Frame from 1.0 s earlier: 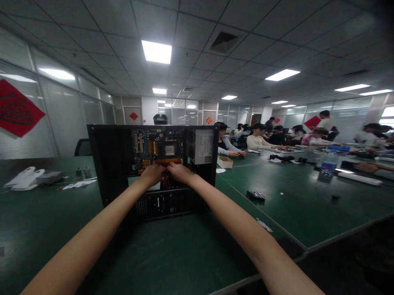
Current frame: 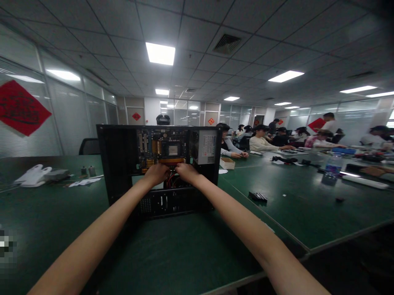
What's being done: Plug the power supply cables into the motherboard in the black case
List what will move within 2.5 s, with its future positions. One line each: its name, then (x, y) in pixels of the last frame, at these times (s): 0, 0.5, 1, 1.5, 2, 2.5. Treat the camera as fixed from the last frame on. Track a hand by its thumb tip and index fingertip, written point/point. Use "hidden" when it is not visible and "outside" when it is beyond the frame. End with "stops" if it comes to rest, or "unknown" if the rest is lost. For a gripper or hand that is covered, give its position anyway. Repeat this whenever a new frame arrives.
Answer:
right hand: (180, 171)/(177, 172) (181, 171)/(177, 172) (182, 172)/(177, 172) (180, 170)/(177, 172) (183, 177)/(187, 179) (204, 188)/(205, 185)

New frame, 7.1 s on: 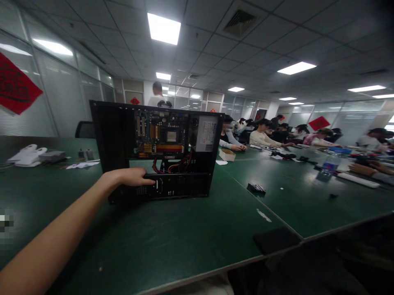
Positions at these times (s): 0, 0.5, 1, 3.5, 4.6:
multicolored power supply cable bundle: (174, 167) (174, 167) (174, 167) (177, 160) (166, 156)
left hand: (156, 183)/(145, 185) (154, 182)/(146, 186) (151, 171)/(150, 174) (174, 162)/(178, 152) (162, 148)/(165, 145)

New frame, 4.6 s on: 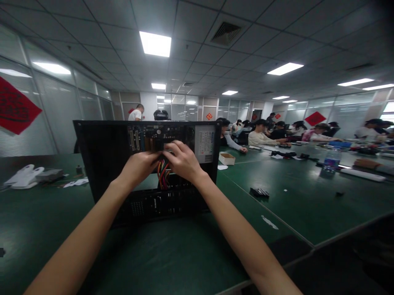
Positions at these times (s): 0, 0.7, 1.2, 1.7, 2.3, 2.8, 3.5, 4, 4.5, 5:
multicolored power supply cable bundle: (163, 170) (163, 174) (164, 173) (167, 178) stops
left hand: (159, 161)/(162, 157) (161, 163)/(164, 164) (161, 165)/(169, 161) (163, 173)/(165, 175) (163, 173)/(162, 174) (162, 171)/(162, 172) (163, 172)/(163, 173) stops
right hand: (167, 159)/(161, 155) (168, 162)/(161, 155) (173, 164)/(169, 163) (175, 174)/(174, 173) (174, 175)/(174, 174) (176, 175)/(174, 174) (173, 170)/(169, 170) (172, 170)/(170, 169) (173, 170)/(170, 170) (177, 173)/(173, 172)

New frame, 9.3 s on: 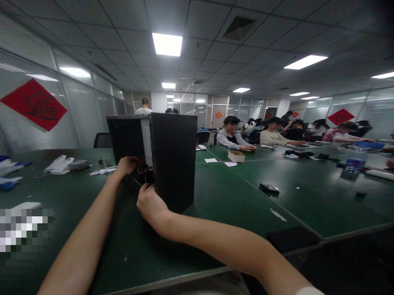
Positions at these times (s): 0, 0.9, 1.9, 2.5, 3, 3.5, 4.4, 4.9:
black computer case: (155, 162) (183, 152) stops
multicolored power supply cable bundle: (143, 166) (143, 166) (143, 166) (143, 166) (143, 166) (143, 166) (188, 164) (185, 166)
left hand: (137, 164)/(141, 163) (173, 161)/(164, 169) (169, 180)/(163, 180) (168, 184)/(164, 184) (170, 182)/(169, 182) (175, 159)/(177, 165) (189, 162)/(191, 164) (181, 156)/(182, 157)
right hand: (140, 200)/(143, 191) (207, 169)/(208, 167) (206, 172)/(209, 171) (209, 177)/(211, 174) (208, 175)/(209, 174) (208, 174)/(209, 174) (197, 167)/(191, 152) (195, 158)/(195, 159)

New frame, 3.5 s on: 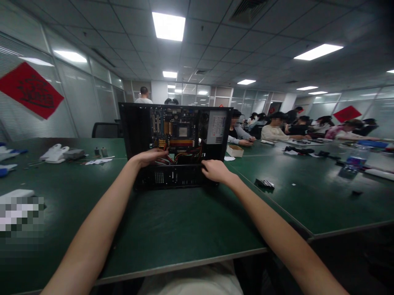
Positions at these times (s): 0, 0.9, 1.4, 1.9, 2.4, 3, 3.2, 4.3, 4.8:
left hand: (170, 152)/(172, 157) (184, 155)/(186, 157) (176, 149)/(178, 150) (176, 151)/(177, 148) (177, 153)/(177, 153) (176, 151)/(175, 153) (176, 150)/(176, 152) (176, 152)/(176, 153) (177, 151)/(178, 154)
right hand: (203, 168)/(204, 168) (192, 161)/(186, 145) (190, 151)/(191, 152) (192, 152)/(191, 150) (193, 155)/(193, 155) (190, 154)/(190, 154) (188, 151)/(187, 152) stops

